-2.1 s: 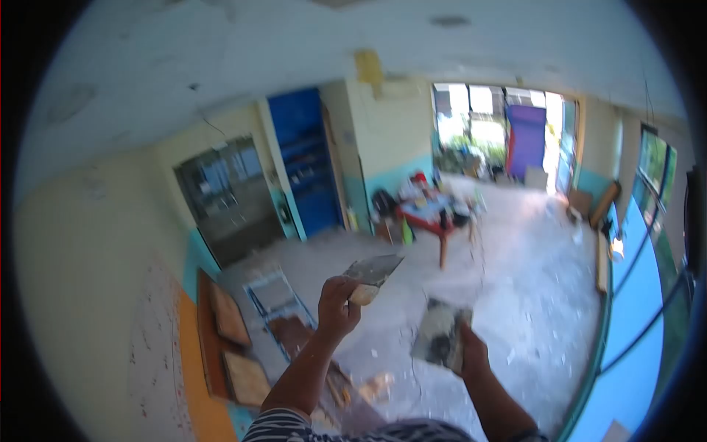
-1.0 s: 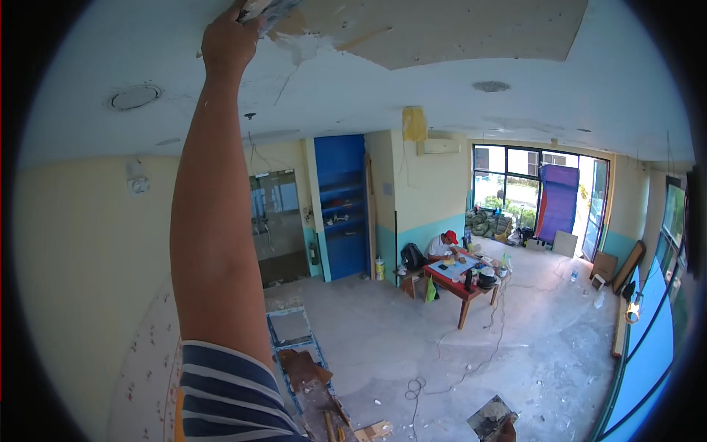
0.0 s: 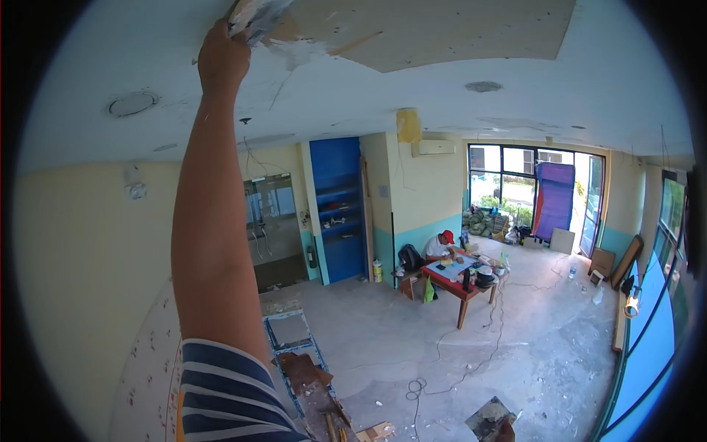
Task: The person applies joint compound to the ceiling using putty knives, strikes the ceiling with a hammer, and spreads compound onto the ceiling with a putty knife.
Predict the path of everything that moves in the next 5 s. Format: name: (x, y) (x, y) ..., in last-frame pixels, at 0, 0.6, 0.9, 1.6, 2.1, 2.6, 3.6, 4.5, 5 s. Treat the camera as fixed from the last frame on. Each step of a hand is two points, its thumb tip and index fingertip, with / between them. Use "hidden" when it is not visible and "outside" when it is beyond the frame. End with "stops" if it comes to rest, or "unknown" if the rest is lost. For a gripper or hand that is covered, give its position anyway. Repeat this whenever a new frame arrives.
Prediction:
wide putty knife with wooden handle: (258, 17) (290, 52) (342, 34) (362, 17) (342, 24) (364, 172) (389, 397) (409, 381) (406, 388)
putty knife loaded with joint compound: (489, 419) (488, 419) (499, 421) (516, 434) (515, 436) (500, 436) (458, 391) (463, 389) (469, 392)
left hand: (247, 27)/(230, 24) (286, 51)/(267, 57) (326, 36)/(329, 36) (346, 17)/(358, 13) (337, 28)/(345, 26) (311, 85)/(320, 81) (390, 386)/(379, 383) (387, 391)/(400, 382) (392, 401)/(408, 394)
right hand: (509, 419)/(500, 415) (507, 418)/(498, 415) (519, 421)/(509, 418) (531, 441)/(524, 436) (532, 441)/(522, 434) (518, 435)/(509, 425) (477, 386)/(464, 380) (485, 386)/(473, 380) (487, 390)/(481, 383)

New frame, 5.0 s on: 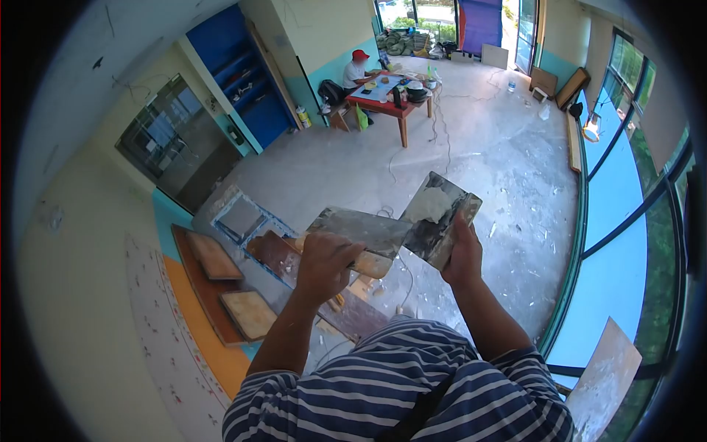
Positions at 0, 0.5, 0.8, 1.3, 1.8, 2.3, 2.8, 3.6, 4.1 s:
wide putty knife with wooden handle: (356, 238) (364, 230) (367, 219) (290, 109) hidden hidden hidden hidden hidden
putty knife loaded with joint compound: (439, 220) (438, 218) (436, 221) (430, 228) (471, 251) (503, 259) (500, 259) (519, 281) (524, 285)
left hand: (347, 260)/(361, 245) (350, 252)/(364, 234) (348, 244)/(363, 224) (266, 147)/(270, 123) unknown
right hand: (460, 214)/(450, 206) (460, 217)/(453, 205) (458, 220)/(452, 207) (454, 219)/(434, 214) (493, 248)/(476, 242) (522, 266)/(511, 259) (519, 266)/(508, 260) (536, 291)/(527, 280) (541, 293)/(530, 279)

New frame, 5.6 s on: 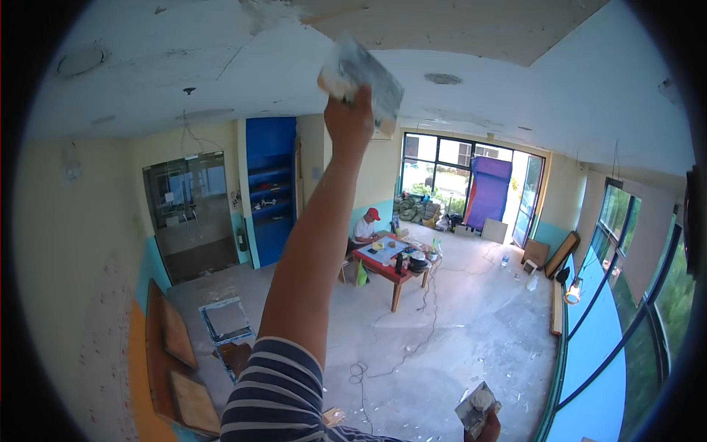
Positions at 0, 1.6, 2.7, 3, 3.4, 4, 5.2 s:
wide putty knife with wooden handle: (362, 84) (377, 7) hidden hidden (343, 19) stops
putty knife loaded with joint compound: (477, 409) (498, 420) (509, 424) (511, 426) (499, 422) stops
left hand: (367, 89)/(353, 84) (398, 8)/(375, 4) unknown
right hand: (495, 410)/(485, 404) (513, 425)/(505, 418) unknown

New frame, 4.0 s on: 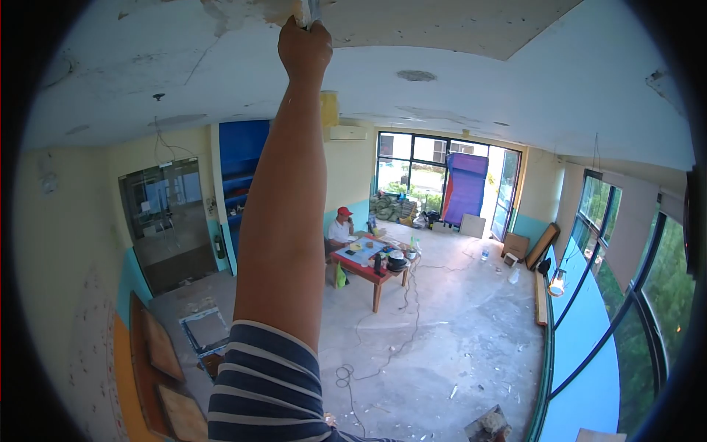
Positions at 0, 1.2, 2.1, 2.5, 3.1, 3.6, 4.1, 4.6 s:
wide putty knife with wooden handle: (308, 11) (310, 13) (191, 9) outside (215, 4) (234, 0) outside (355, 360)
putty knife loaded with joint compound: (488, 425) (486, 427) (479, 421) (467, 417) (465, 415) (471, 418) (467, 420) (424, 395)
left hand: (317, 24)/(307, 22) (319, 24)/(310, 22) outside outside outside outside outside (363, 334)/(364, 331)
right hand: (505, 431)/(494, 427) (505, 431)/(494, 428) (493, 424)/(485, 418) (483, 420)/(474, 414) (480, 418)/(473, 413) (488, 421)/(477, 416) (484, 419)/(474, 412) (443, 389)/(426, 385)

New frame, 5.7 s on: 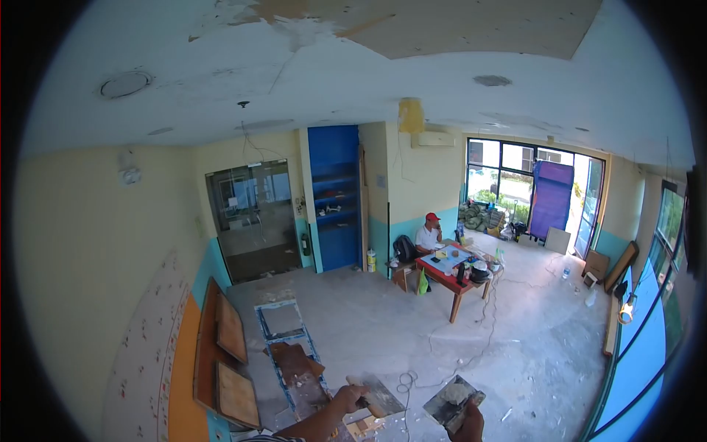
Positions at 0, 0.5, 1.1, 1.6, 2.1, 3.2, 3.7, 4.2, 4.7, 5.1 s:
wide putty knife with wooden handle: (373, 398) (344, 323) (254, 104) (190, 35) (219, 36) (217, 42) (221, 46) (340, 285) (373, 386) (382, 381)
putty knife loaded with joint compound: (454, 403) (456, 410) (452, 407) (452, 401) (452, 402) (454, 410) (454, 413) (447, 394) (447, 389) (447, 389)
left hand: (369, 386)/(369, 389) (349, 324)/(342, 318) (252, 116)/(241, 105) (242, 3)/outside (244, 8)/outside (239, 12)/(233, 1) (238, 16)/(227, 6) (335, 290)/(328, 275) (365, 401)/(377, 398) (377, 400)/(391, 396)
right hand: (472, 401)/(462, 397) (476, 405)/(464, 398) (470, 402)/(457, 395) (467, 402)/(459, 399) (467, 403)/(457, 400) (468, 411)/(459, 409) (470, 413)/(460, 408) (466, 393)/(455, 386) (466, 386)/(456, 379) (465, 387)/(458, 381)

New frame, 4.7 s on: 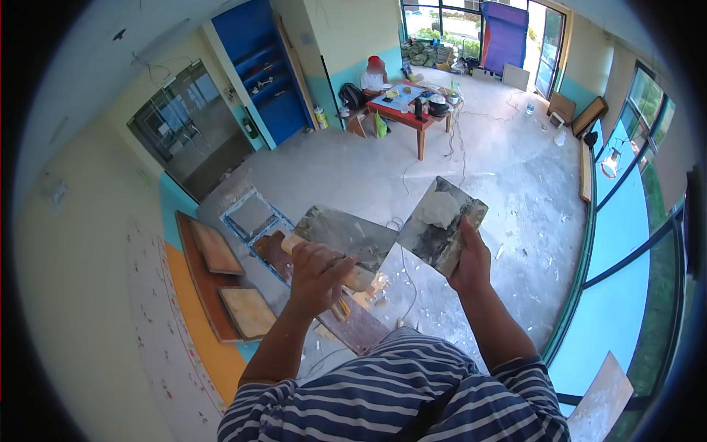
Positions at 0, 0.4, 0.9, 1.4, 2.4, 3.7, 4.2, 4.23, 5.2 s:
wide putty knife with wooden handle: (342, 243) (352, 232) (358, 218) outside hidden hidden (316, 194) (323, 208) hidden
putty knife loaded with joint compound: (442, 224) (442, 224) (434, 230) (434, 230) (442, 237) (451, 244) (392, 216) (390, 218) (439, 243)
left hand: (341, 267)/(353, 258) (355, 261)/(370, 251) (351, 248)/(369, 230) (174, 32)/(156, 30) unknown
right hand: (467, 217)/(450, 209) (465, 219)/(452, 211) (459, 218)/(442, 215) (460, 216)/(434, 213) (466, 230)/(447, 223) (472, 238)/(454, 229) (415, 201)/(390, 203) (413, 201)/(388, 203) (461, 237)/(443, 237)

